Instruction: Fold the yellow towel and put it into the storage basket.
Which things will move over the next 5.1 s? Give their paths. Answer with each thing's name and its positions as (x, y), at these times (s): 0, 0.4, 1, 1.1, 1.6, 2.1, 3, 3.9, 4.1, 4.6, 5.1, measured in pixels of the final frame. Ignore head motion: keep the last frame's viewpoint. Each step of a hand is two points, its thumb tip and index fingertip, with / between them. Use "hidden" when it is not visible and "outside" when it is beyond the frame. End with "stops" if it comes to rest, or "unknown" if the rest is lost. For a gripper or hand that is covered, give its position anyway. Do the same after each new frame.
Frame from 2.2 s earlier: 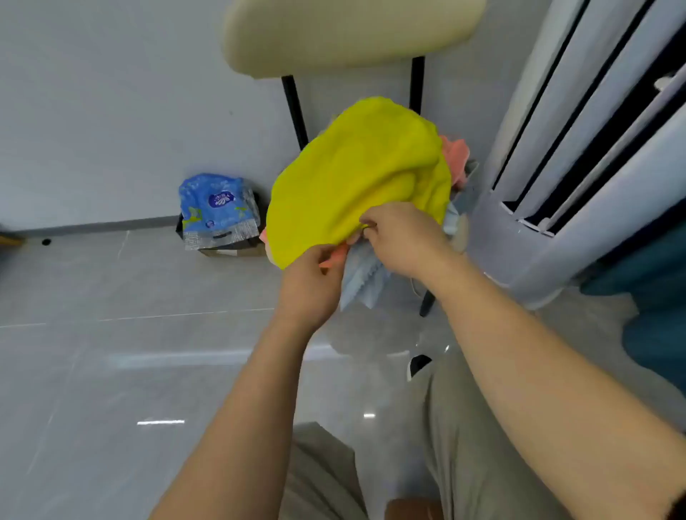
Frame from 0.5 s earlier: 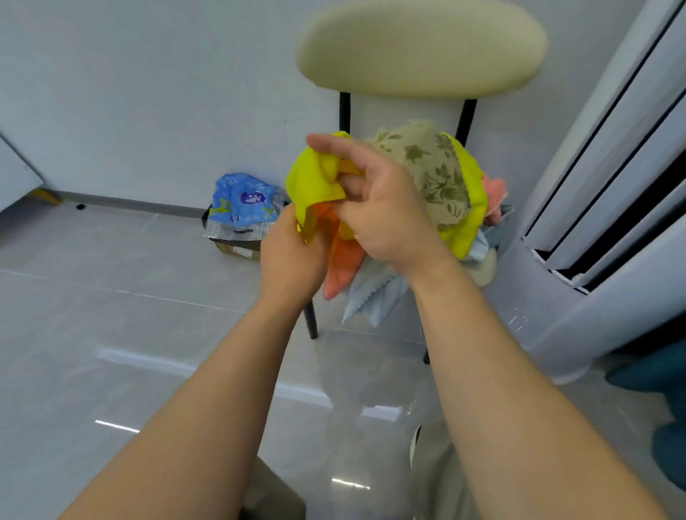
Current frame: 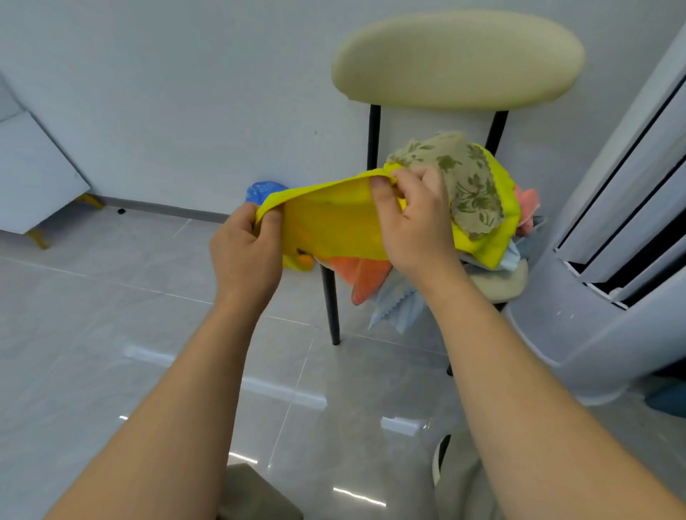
yellow towel: (330, 220) (340, 317) (352, 298) (364, 290) (382, 276) (383, 269) (349, 314) (350, 322) (349, 321) (325, 294) (306, 304)
left hand: (271, 208)/(262, 240) (300, 236)/(308, 238) (344, 266)/(331, 240) (321, 289)/(320, 265) (308, 245)/(282, 265) (278, 241)/(281, 238) (331, 255)/(332, 254) (347, 264)/(347, 260) (347, 265)/(349, 261) (289, 238)/(294, 233) (250, 248)/(256, 245)
right hand: (377, 177)/(380, 201) (359, 203)/(353, 213) (381, 206)/(389, 236) (381, 199)/(398, 224) (447, 201)/(451, 238) (466, 201)/(459, 225) (347, 259)/(353, 251) (345, 268)/(358, 266) (344, 275)/(361, 272) (366, 313)/(387, 309) (350, 282)/(382, 299)

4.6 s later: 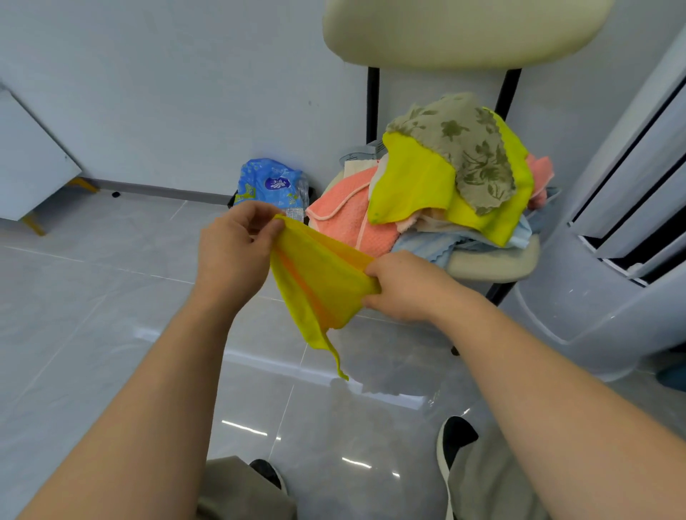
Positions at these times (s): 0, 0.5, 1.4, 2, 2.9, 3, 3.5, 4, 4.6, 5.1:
yellow towel: (319, 279) (299, 290) (322, 273) (316, 302) (402, 267) (403, 264) (405, 252) (416, 246) (413, 246) (404, 244)
left hand: (278, 219)/(282, 213) (237, 230)/(244, 227) (245, 226)/(247, 228) (333, 246)/(317, 237) (370, 285)/(372, 254) (364, 285)/(369, 261) (335, 262)/(334, 245) (320, 270)/(327, 255) (317, 249)/(312, 249) (302, 238)/(304, 227)
right hand: (364, 298)/(387, 293) (346, 266)/(381, 284) (369, 242)/(367, 230) (334, 257)/(329, 247) (448, 162)/(440, 164) (457, 160)/(447, 164) (494, 157)/(483, 159) (525, 158)/(514, 162) (527, 165)/(518, 167) (521, 161)/(512, 162)

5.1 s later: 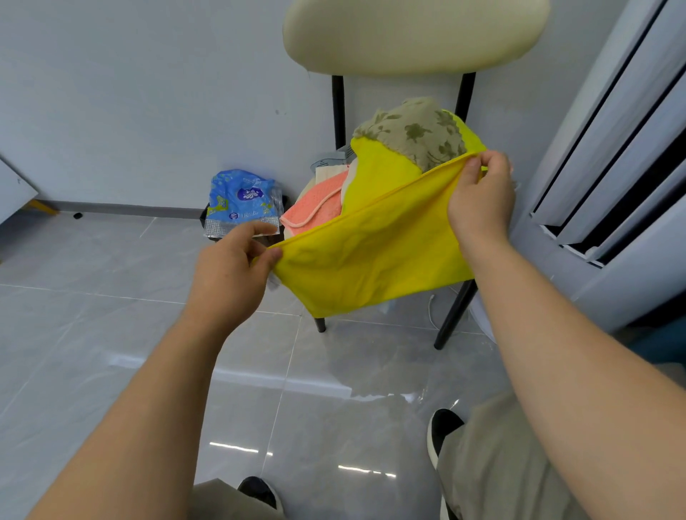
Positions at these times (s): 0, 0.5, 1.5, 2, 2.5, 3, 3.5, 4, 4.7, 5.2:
yellow towel: (377, 244) (315, 239) (328, 244) (334, 238) (326, 237) (329, 252) (334, 279) (336, 291) (330, 301) (314, 303)
left hand: (276, 246)/(277, 235) (166, 197)/(171, 215) (228, 241)/(243, 224) (241, 238)/(246, 211) (253, 249)/(223, 195) (250, 261)/(219, 205) (269, 277)/(243, 220) (319, 282)/(313, 214) (345, 275)/(319, 216) (295, 289)/(330, 251)
right hand: (479, 158)/(472, 160) (426, 152)/(422, 160) (420, 178)/(421, 174) (433, 172)/(426, 174) (412, 196)/(399, 164) (414, 206)/(403, 174) (390, 228)/(381, 198) (351, 244)/(341, 214) (348, 264)/(327, 217) (350, 259)/(344, 247)

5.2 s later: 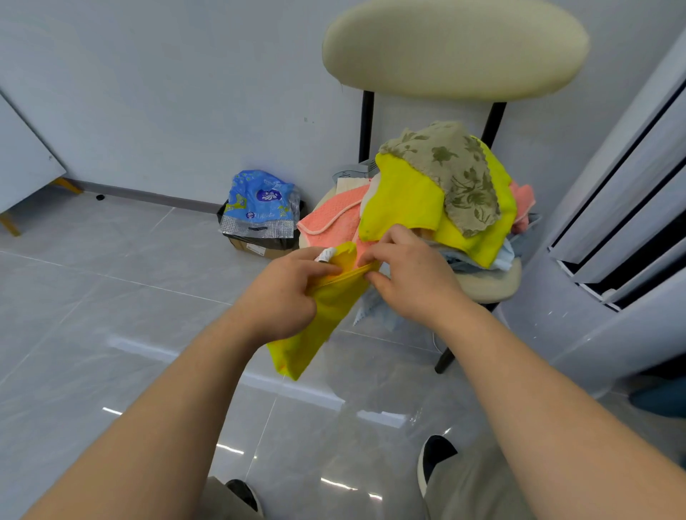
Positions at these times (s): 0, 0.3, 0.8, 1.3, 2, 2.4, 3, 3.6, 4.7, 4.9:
yellow towel: (324, 313) (326, 324) (329, 326) (330, 322) (331, 282) (332, 263) (331, 308) (356, 306) (396, 319) (398, 319)
left hand: (307, 297)/(345, 263) (309, 301)/(350, 258) (310, 302)/(364, 263) (301, 301)/(348, 278) (275, 251)/(269, 244) (276, 221)/(275, 232) (319, 254)/(321, 246) (338, 303)/(330, 271) (394, 305)/(369, 323) (378, 285)/(356, 312)
right hand: (364, 273)/(359, 260) (346, 276)/(349, 268) (355, 262)/(358, 240) (358, 261)/(360, 254) (391, 251)/(387, 245) (386, 224)/(386, 228) (363, 320)/(354, 266) (361, 248)/(361, 251) (393, 228)/(396, 233) (393, 225)/(394, 230)

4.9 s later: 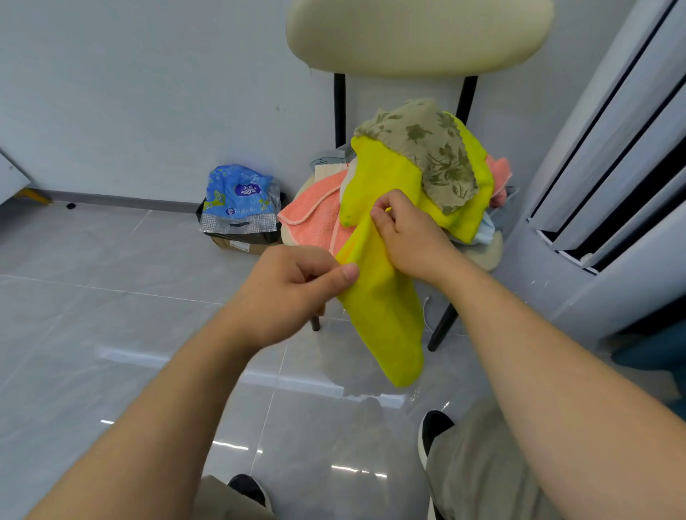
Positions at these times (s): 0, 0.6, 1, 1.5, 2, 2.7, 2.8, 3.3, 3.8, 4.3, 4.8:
yellow towel: (384, 300) (365, 278) (348, 302) (314, 266) (317, 246) (329, 271) (326, 270) (326, 235) (327, 233) (311, 270) (286, 339)
left hand: (359, 266)/(341, 296) (305, 267)/(296, 250) (342, 260)/(336, 268) (282, 224)/(280, 236) (261, 214)/(273, 219) (277, 264)/(277, 263) (272, 270)/(271, 265) (259, 237)/(272, 216) (250, 234)/(272, 217) (264, 274)/(263, 255) (257, 329)/(262, 335)
right hand: (372, 207)/(373, 212) (378, 185)/(379, 192) (329, 220)/(333, 214) (356, 269)/(388, 267) (372, 196)/(349, 208) (361, 234)/(360, 228) (362, 241)/(355, 230) (382, 216)/(374, 203) (386, 219)/(385, 207) (358, 245)/(365, 240) (321, 353)/(318, 344)

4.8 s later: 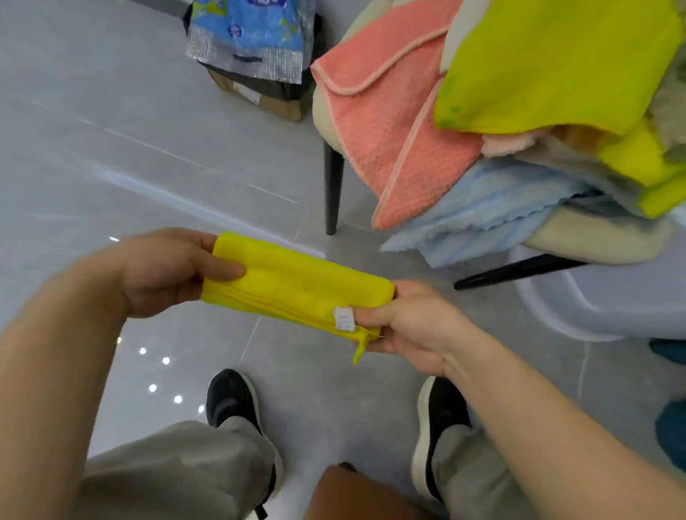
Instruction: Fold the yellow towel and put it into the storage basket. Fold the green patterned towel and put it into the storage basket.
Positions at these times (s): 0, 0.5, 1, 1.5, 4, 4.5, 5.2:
yellow towel: (297, 287) hidden hidden hidden hidden hidden outside

